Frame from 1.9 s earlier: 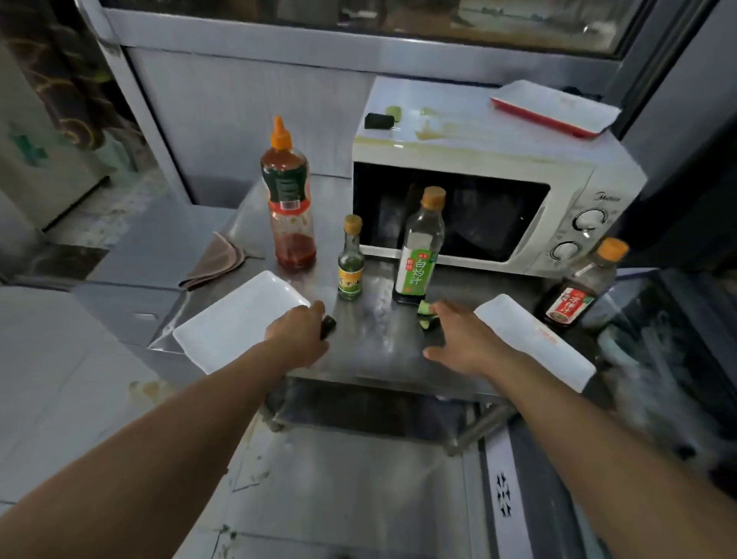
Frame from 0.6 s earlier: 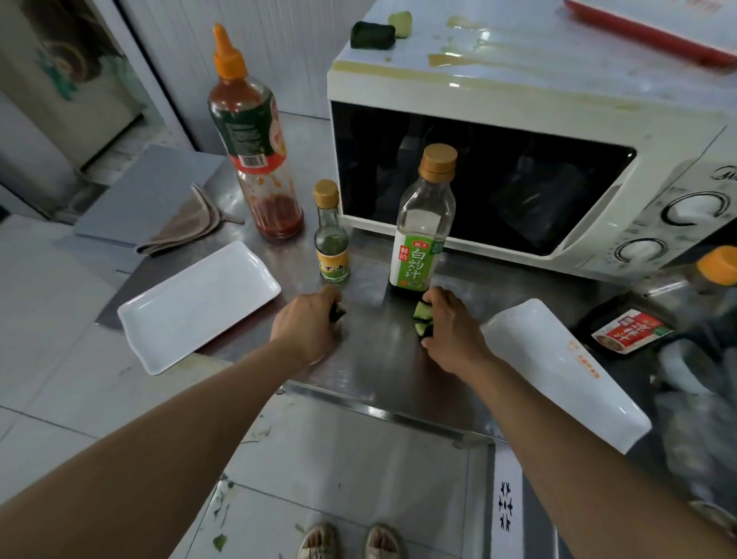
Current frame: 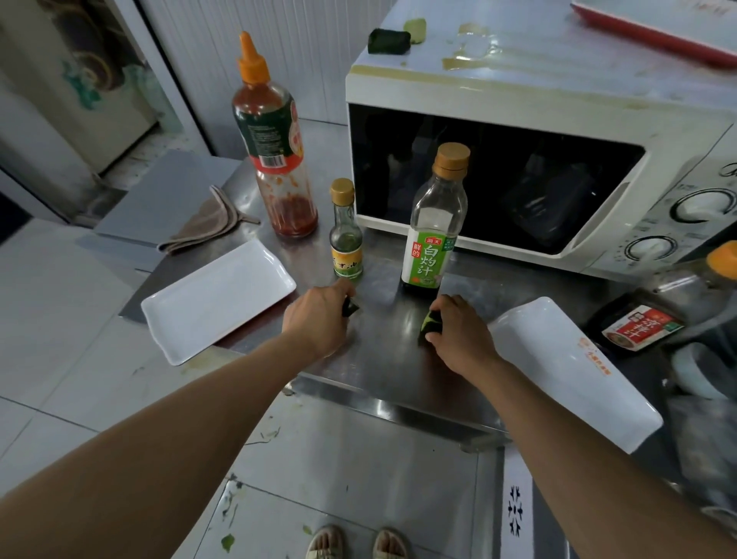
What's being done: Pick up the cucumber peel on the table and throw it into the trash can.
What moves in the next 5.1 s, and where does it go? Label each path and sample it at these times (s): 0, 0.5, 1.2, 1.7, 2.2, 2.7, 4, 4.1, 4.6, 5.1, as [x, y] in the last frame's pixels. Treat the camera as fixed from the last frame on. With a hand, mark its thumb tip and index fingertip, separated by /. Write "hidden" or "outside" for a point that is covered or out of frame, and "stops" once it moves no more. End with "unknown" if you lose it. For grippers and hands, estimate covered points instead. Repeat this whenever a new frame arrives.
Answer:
dark cucumber scrap: [349, 307] [318, 237] [319, 103] [377, 46] [389, 55] [389, 63] [348, 50] [346, 51] [350, 56] [348, 45]
green cucumber peel pieces: [431, 323] [413, 264] [441, 68] [486, 3] [475, 13] [469, 18] [425, 11] [420, 17] [410, 33] [423, 20]
dark cucumber chunk: [389, 41] [389, 41] [389, 41] [389, 41] [399, 50] [403, 51] hidden hidden hidden hidden
left hand: [343, 312]/[351, 289] [301, 241]/[313, 210] [298, 94]/[312, 50] [378, 32]/[381, 10] [380, 43]/[394, 24] [388, 46]/[402, 37] [351, 38]/[345, 25] [348, 39]/[342, 26] [352, 43]/[346, 29] [352, 32]/[345, 15]
right hand: [426, 329]/[431, 307] [404, 276]/[413, 246] [431, 85]/[443, 34] [483, 17]/outside [474, 24]/outside [465, 28]/[466, 0] [429, 21]/outside [422, 28]/[416, 5] [414, 44]/[403, 19] [421, 31]/[415, 4]

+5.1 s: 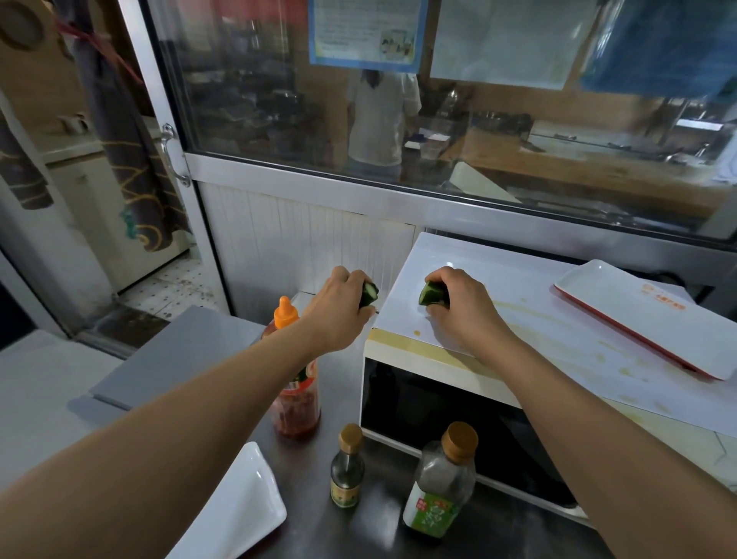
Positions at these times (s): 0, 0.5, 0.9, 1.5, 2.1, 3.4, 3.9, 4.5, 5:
dark cucumber scrap: [368, 294] [404, 290] [407, 329] outside hidden hidden hidden hidden hidden
green cucumber peel pieces: [433, 294] [479, 300] [512, 364] outside hidden hidden hidden hidden hidden
left hand: [374, 301]/[369, 283] [409, 302]/[404, 279] [411, 343]/[412, 316] outside unknown
right hand: [431, 302]/[427, 279] [470, 310]/[466, 275] [493, 373]/[503, 333] outside unknown

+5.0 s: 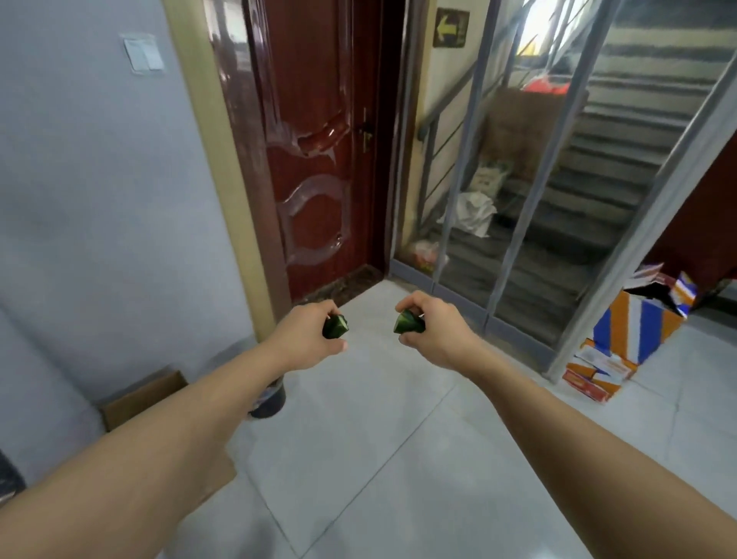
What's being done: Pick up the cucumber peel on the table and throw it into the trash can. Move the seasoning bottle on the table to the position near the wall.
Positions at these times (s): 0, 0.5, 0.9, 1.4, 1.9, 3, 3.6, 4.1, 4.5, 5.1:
dark cucumber scrap: [334, 326] [343, 261] [325, 225] [303, 218] [272, 246] [257, 345] [260, 386] hidden hidden hidden
green cucumber peel pieces: [408, 323] [392, 248] [361, 213] [323, 200] [283, 225] [255, 329] [257, 377] hidden hidden hidden
left hand: [350, 341]/[341, 322] [357, 268]/[345, 258] [338, 230]/[328, 225] [313, 218]/[301, 216] [281, 244]/[271, 246] [262, 340]/[253, 346] [265, 382]/[254, 389] [272, 366]/[255, 375] [261, 332]/[241, 341] [255, 272]/[232, 277]
right hand: [400, 334]/[398, 308] [386, 256]/[382, 240] [358, 221]/[351, 209] [325, 205]/[314, 199] [287, 229]/[275, 227] [261, 329]/[250, 332] [263, 375]/[251, 380] [270, 357]/[250, 365] [263, 318]/[241, 328] [258, 259]/[234, 267]

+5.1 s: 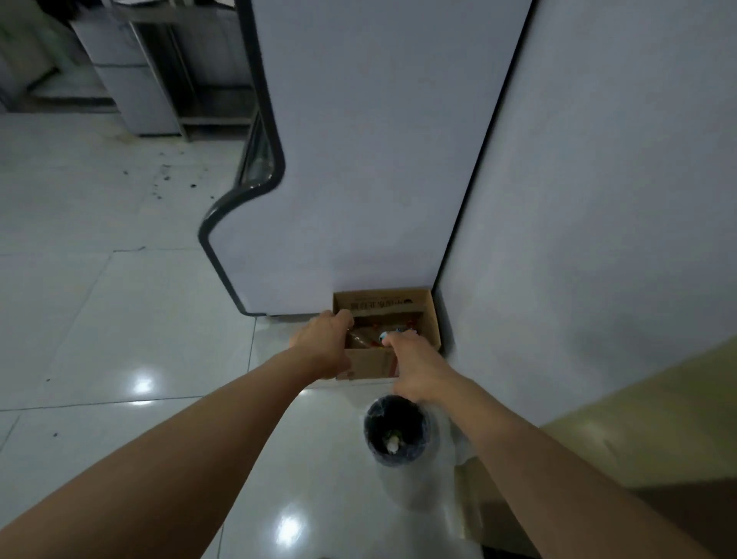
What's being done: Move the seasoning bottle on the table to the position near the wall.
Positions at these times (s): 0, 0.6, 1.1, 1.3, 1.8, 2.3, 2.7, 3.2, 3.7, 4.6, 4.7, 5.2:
left hand: [350, 361]/[350, 321] [134, 317]/[124, 261] outside outside outside outside outside outside outside outside outside outside
right hand: [392, 386]/[380, 336] [198, 332]/[192, 266] outside outside outside outside outside outside outside outside outside outside

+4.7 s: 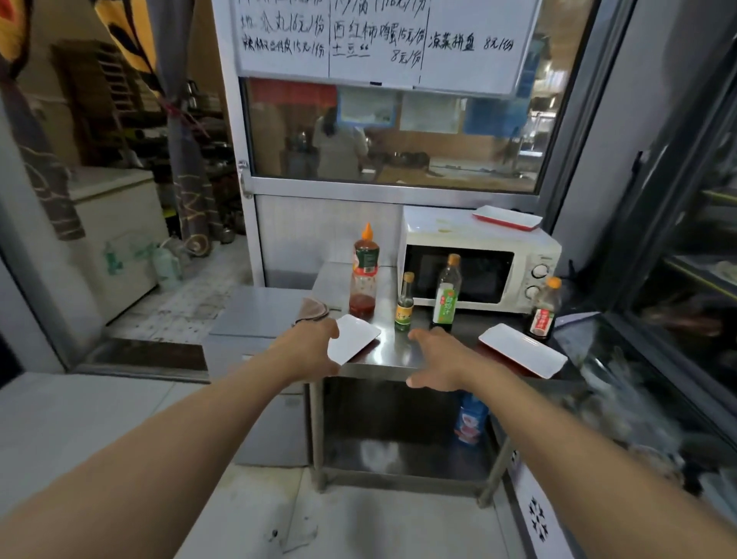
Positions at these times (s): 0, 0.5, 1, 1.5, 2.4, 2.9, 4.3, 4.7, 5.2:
ketchup squeeze bottle with orange nozzle: [364, 274] [364, 274] [364, 274] [364, 274] [368, 268] [373, 262] [360, 249] [339, 231] [300, 223]
soy sauce bottle with green and white label: [447, 295] [447, 295] [447, 295] [447, 295] [447, 295] [447, 292] [447, 265] [425, 233] [373, 227]
left hand: [339, 366]/[337, 330] [340, 315]/[337, 293] [364, 289]/[358, 272] [371, 273]/[354, 255] [379, 269]/[361, 256] [385, 262]/[366, 249] [374, 248]/[350, 235] [354, 227]/[328, 217] [313, 219]/[289, 209]
right hand: [406, 379]/[407, 328] [390, 323]/[393, 297] [402, 291]/[405, 273] [395, 274]/[401, 259] [409, 284]/[421, 270] [435, 285]/[447, 276] [433, 244]/[458, 239] [410, 213]/[436, 205] [357, 205]/[381, 198]

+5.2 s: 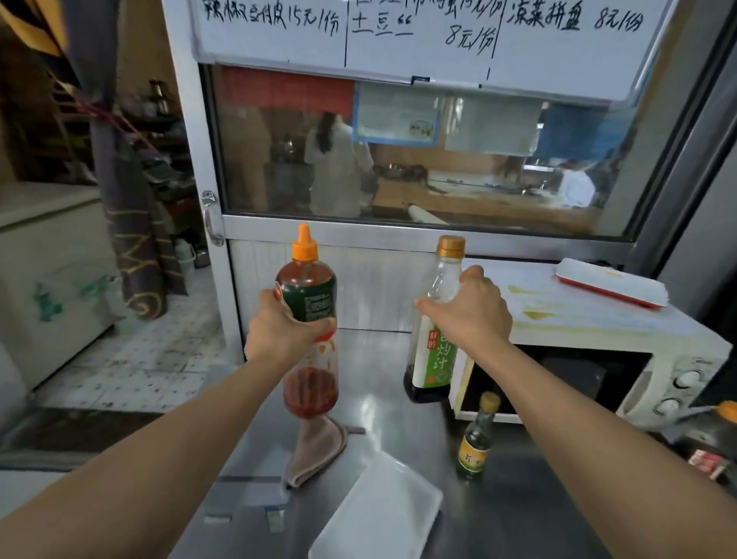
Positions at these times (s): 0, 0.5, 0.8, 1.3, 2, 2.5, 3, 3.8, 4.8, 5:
ketchup squeeze bottle with orange nozzle: [307, 326] [283, 290] [306, 284] [364, 276] [384, 291] [382, 292] [381, 294] [405, 294] [417, 291] [413, 288]
soy sauce bottle with green and white label: [435, 323] [375, 315] [389, 318] [416, 320] [424, 331] [423, 334] [418, 340] [428, 337] [427, 336] [420, 330]
left hand: [333, 320]/[288, 299] [311, 295]/[290, 271] [330, 294]/[317, 270] [381, 288]/[366, 267] [399, 308]/[385, 287] [391, 314]/[388, 284] [391, 318]/[391, 293] [411, 333]/[399, 307] [421, 329]/[407, 304] [403, 323]/[397, 302]
right hand: [418, 298]/[459, 283] [354, 287]/[395, 285] [369, 291]/[410, 288] [403, 299]/[436, 296] [410, 316]/[438, 314] [410, 319]/[438, 319] [405, 325]/[433, 323] [413, 322]/[439, 324] [410, 323]/[441, 322] [404, 318]/[432, 315]

